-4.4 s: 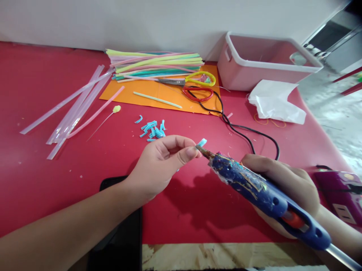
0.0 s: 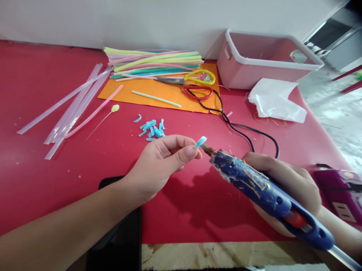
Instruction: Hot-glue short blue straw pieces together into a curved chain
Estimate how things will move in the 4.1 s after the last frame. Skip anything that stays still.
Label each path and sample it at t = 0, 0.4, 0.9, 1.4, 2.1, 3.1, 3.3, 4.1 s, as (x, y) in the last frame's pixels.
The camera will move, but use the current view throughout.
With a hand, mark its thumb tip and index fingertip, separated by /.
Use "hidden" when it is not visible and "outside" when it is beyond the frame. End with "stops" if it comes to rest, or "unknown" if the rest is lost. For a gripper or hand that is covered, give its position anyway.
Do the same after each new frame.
blue hot glue gun: (264, 192) (268, 190) (275, 193) (270, 177) (223, 155) stops
short blue straw piece: (200, 142) (200, 142) (201, 144) (200, 146) (218, 171) (229, 213) (229, 207) (233, 224)
left hand: (206, 146)/(197, 153) (207, 148)/(196, 151) (209, 150)/(197, 152) (208, 150)/(194, 156) (224, 176)/(209, 178) (215, 197)/(222, 214) (209, 188)/(225, 209) (222, 218)/(227, 216)
right hand: (250, 189)/(241, 174) (250, 184)/(244, 175) (244, 181)/(243, 175) (244, 184)/(243, 164) (237, 176)/(232, 165) (232, 208)/(229, 214) (244, 189)/(240, 198) (237, 239)/(241, 233)

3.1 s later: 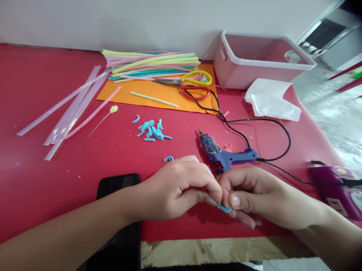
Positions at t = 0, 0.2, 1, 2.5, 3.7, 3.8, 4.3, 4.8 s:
short blue straw piece: (225, 209) (225, 203) (228, 219) (172, 168) stops
short blue straw piece: hidden hidden hidden hidden (220, 169) (220, 168) (214, 166) (180, 143)
left hand: (211, 193)/(217, 209) (204, 184)/(219, 203) (216, 212)/(222, 211) (153, 137)/(157, 130) (214, 170)/(216, 170) (211, 171)/(216, 171) (209, 169)/(209, 172) (169, 144)/(169, 151)
right hand: (226, 202)/(224, 209) (236, 184)/(234, 193) (231, 231)/(235, 226) (241, 154)/(243, 156) (225, 169)/(223, 168) (224, 168)/(221, 169) (225, 167)/(223, 169) (239, 152)/(234, 148)

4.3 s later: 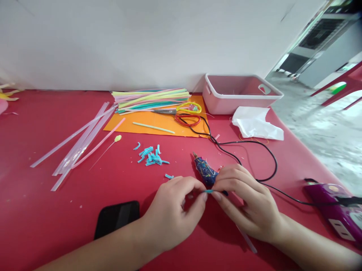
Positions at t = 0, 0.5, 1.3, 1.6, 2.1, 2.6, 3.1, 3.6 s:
short blue straw piece: (208, 191) (176, 171) hidden hidden hidden hidden hidden hidden
short blue straw piece: hidden hidden hidden (184, 149) (211, 194) (212, 192) (218, 200) (212, 196)
left hand: (204, 194)/(204, 197) (167, 172)/(167, 178) (158, 148)/(158, 149) (177, 153)/(178, 155) (206, 197)/(209, 193) (201, 194)/(204, 193) (204, 202)/(204, 209) (202, 203)/(201, 213)
right hand: (217, 192)/(214, 194) (229, 177)/(223, 174) (234, 178)/(228, 178) (233, 186)/(228, 183) (222, 194)/(220, 196) (222, 195)/(221, 195) (219, 198)/(216, 200) (219, 196)/(219, 200)

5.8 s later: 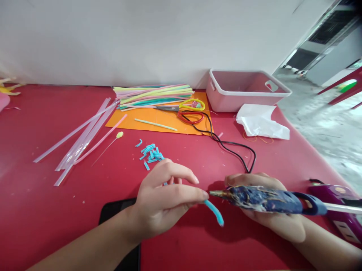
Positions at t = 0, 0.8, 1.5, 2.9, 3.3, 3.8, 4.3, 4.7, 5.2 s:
blue hot glue gun: (266, 199) (268, 207) (269, 208) (270, 171) (254, 166) (251, 165) (249, 164) (254, 166) (250, 164)
short blue straw piece: (215, 212) (219, 221) (219, 222) (210, 185) (216, 192) (216, 192) (217, 195) stops
left hand: (198, 194)/(206, 198) (206, 204)/(208, 205) (208, 207)/(208, 206) (198, 185)/(200, 190) (200, 190)/(203, 195) (202, 191)/(204, 196) (202, 193)/(206, 197) (207, 195)/(208, 205) (211, 195)/(213, 200)
right hand: (238, 206)/(234, 206) (239, 212)/(246, 215) (237, 212)/(245, 215) (232, 180)/(227, 179) (227, 189)/(225, 180) (224, 188)/(224, 178) (225, 193)/(223, 177) (225, 202)/(226, 183) (226, 192)/(223, 178)

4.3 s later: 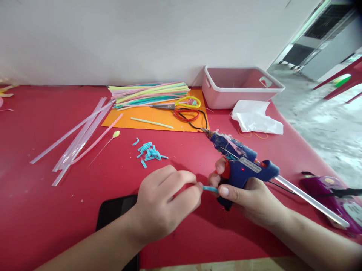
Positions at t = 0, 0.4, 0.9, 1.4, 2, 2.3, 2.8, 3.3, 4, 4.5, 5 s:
blue hot glue gun: (241, 158) (245, 160) (241, 158) (243, 160) (247, 206) (235, 195) (234, 193) (236, 197) (238, 197) (238, 193) (242, 200)
short blue straw piece: (210, 189) (211, 192) (212, 190) (215, 199) (188, 160) (190, 163) (192, 163) stops
left hand: (196, 187)/(200, 191) (200, 189)/(201, 199) (204, 188)/(207, 194) (215, 205)/(207, 206) (188, 166)/(183, 170) (187, 169)/(185, 172) (189, 166)/(186, 172) stops
right hand: (217, 186)/(217, 172) (216, 194)/(219, 177) (218, 185)/(217, 173) (221, 191)/(219, 177) (225, 199)/(224, 195) (221, 195)/(216, 187) (222, 191)/(219, 186) (223, 189)/(220, 187) (223, 191)/(219, 188) (223, 190)/(223, 187) (226, 191)/(223, 189)

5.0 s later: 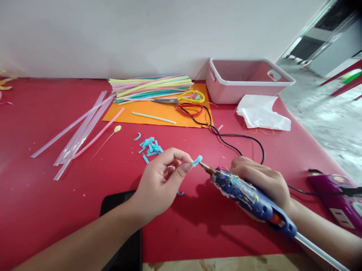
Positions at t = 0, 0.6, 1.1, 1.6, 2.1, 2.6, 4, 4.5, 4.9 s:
blue hot glue gun: (249, 197) (247, 191) (251, 193) (248, 196) (252, 192) (242, 196) (243, 196) (243, 198) (239, 196)
left hand: (192, 160)/(190, 167) (193, 162)/(191, 168) (192, 161)/(191, 169) (193, 162)/(192, 168) (192, 162)/(191, 169) (194, 165)/(191, 171) (194, 166)/(191, 174) (194, 166)/(190, 171) (195, 167)/(189, 175)

